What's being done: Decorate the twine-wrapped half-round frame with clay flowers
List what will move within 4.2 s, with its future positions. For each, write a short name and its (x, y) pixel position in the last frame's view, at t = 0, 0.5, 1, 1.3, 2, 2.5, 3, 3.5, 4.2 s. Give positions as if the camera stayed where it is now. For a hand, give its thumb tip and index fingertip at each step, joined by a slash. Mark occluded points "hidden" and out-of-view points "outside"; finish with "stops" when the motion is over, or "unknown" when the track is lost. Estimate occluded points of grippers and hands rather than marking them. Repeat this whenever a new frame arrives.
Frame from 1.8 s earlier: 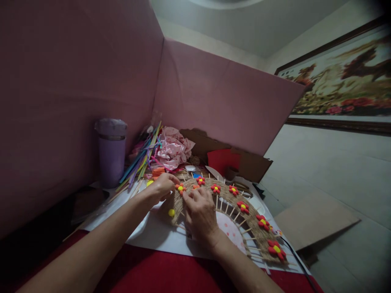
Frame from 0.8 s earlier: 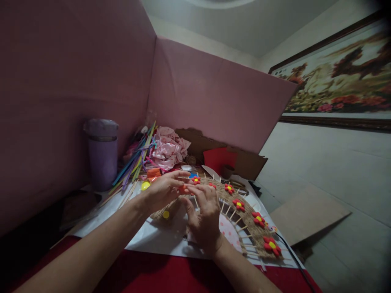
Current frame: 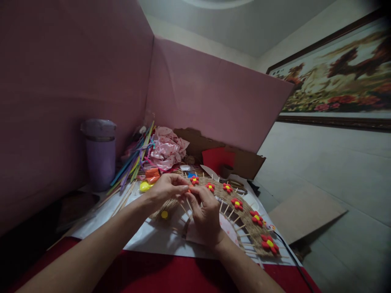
small orange clay lump: (188, 190) (188, 189) (192, 188) (191, 189) (192, 190) (193, 190) (197, 187) (190, 187) (191, 188)
left hand: (192, 187)/(189, 189) (190, 191)/(186, 189) (187, 180)/(184, 178) (193, 185)/(190, 190) (193, 183)/(187, 194) (193, 188)/(188, 193) (185, 183)/(186, 183) (187, 186)/(189, 182) (192, 189)/(186, 194)
right hand: (190, 193)/(187, 193) (189, 194)/(186, 193) (194, 188)/(191, 192) (195, 186)/(196, 186) (194, 189)/(192, 188) (193, 189)/(193, 189) (199, 188)/(199, 189) (195, 188)/(196, 187) (193, 191)/(192, 184)

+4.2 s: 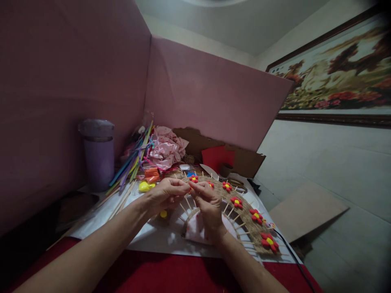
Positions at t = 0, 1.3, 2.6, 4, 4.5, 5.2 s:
orange clay petal: hidden (179, 179) (182, 177) (170, 187) stops
left hand: (190, 188)/(184, 193) (184, 173)/(183, 184) (184, 178)/(183, 180) (170, 190)/(172, 191) (172, 188)/(170, 190) (172, 188)/(167, 185)
right hand: (191, 190)/(190, 182) (196, 188)/(191, 189) (195, 189)/(191, 190) (190, 196)/(185, 193) (190, 196)/(184, 193) (176, 208)/(173, 205)

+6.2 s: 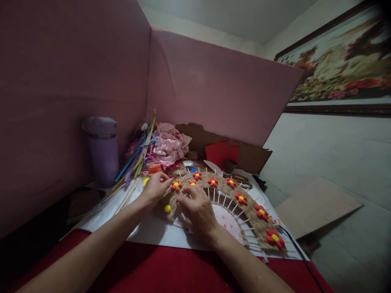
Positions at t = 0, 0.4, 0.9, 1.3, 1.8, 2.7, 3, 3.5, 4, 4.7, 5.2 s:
left hand: (175, 182)/(170, 182) (176, 185)/(170, 181) (177, 184)/(172, 179) (177, 182)/(173, 180) (179, 182)/(175, 180) (172, 175)/(171, 175) (176, 190)/(180, 176) (185, 191)/(184, 191) (184, 192)/(180, 188) (183, 193)/(179, 190) (177, 180)/(174, 183)
right hand: (179, 203)/(177, 202) (180, 203)/(178, 202) (180, 203)/(178, 202) (181, 201)/(178, 196) (180, 199)/(178, 186) (182, 197)/(179, 190) (181, 198)/(179, 190) (183, 197)/(181, 194) (183, 198)/(180, 198) (182, 198)/(179, 199) (188, 190)/(187, 191)

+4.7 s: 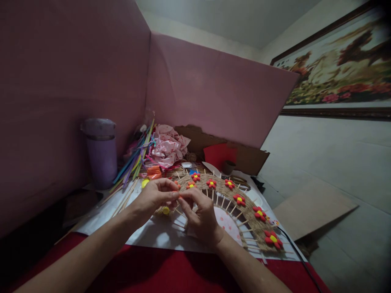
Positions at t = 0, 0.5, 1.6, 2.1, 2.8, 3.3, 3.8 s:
small orange clay lump: (180, 195) (186, 190) hidden hidden hidden hidden hidden
left hand: (181, 195)/(177, 192) (175, 182)/(173, 185) (177, 184)/(176, 196) (178, 183)/(177, 196) (177, 187)/(176, 185) (172, 180)/(169, 184) (178, 185)/(176, 193)
right hand: (180, 200)/(177, 200) (186, 191)/(185, 193) (188, 192)/(182, 190) stops

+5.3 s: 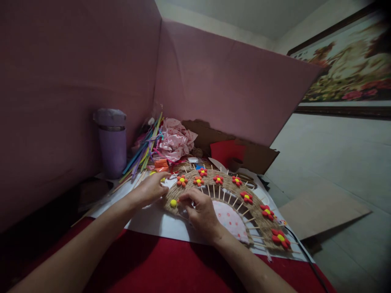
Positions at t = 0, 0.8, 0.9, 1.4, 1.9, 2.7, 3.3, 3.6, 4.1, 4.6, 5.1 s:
left hand: (169, 190)/(173, 176) (171, 197)/(173, 180) (171, 196)/(173, 181) (170, 196)/(174, 182) (171, 196)/(174, 183) (170, 196)/(174, 184) (170, 196)/(175, 185) (169, 189)/(172, 182) (187, 192)/(194, 176) (193, 193)/(192, 190) (192, 195)/(187, 193)
right hand: (185, 202)/(179, 202) (179, 206)/(181, 209) (179, 206)/(181, 209) (187, 203)/(181, 202) (185, 219)/(177, 206) (185, 218)/(177, 208) (185, 213)/(176, 207) (187, 209)/(179, 202) (190, 201)/(188, 189) (193, 197)/(190, 190) (191, 199)/(188, 199)

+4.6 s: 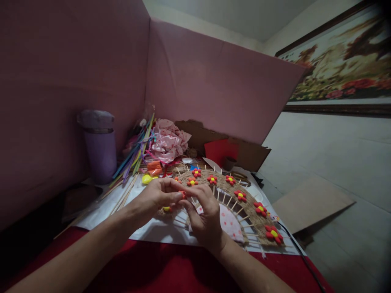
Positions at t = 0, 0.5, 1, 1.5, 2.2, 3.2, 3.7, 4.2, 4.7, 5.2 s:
left hand: (185, 195)/(185, 192) (184, 197)/(180, 195) (183, 191)/(178, 188) (187, 191)/(180, 203) (185, 189)/(185, 193) (186, 186)/(178, 195) (187, 187)/(178, 195) (183, 195)/(177, 195) (178, 182)/(177, 181) (186, 186)/(179, 191)
right hand: (186, 199)/(183, 192) (184, 201)/(181, 202) (184, 199)/(185, 202) (184, 196)/(181, 191) (183, 197)/(181, 193) (180, 200)/(181, 193) (183, 200)/(179, 198) (180, 200)/(177, 199) (189, 192)/(187, 194) (182, 195)/(183, 193)

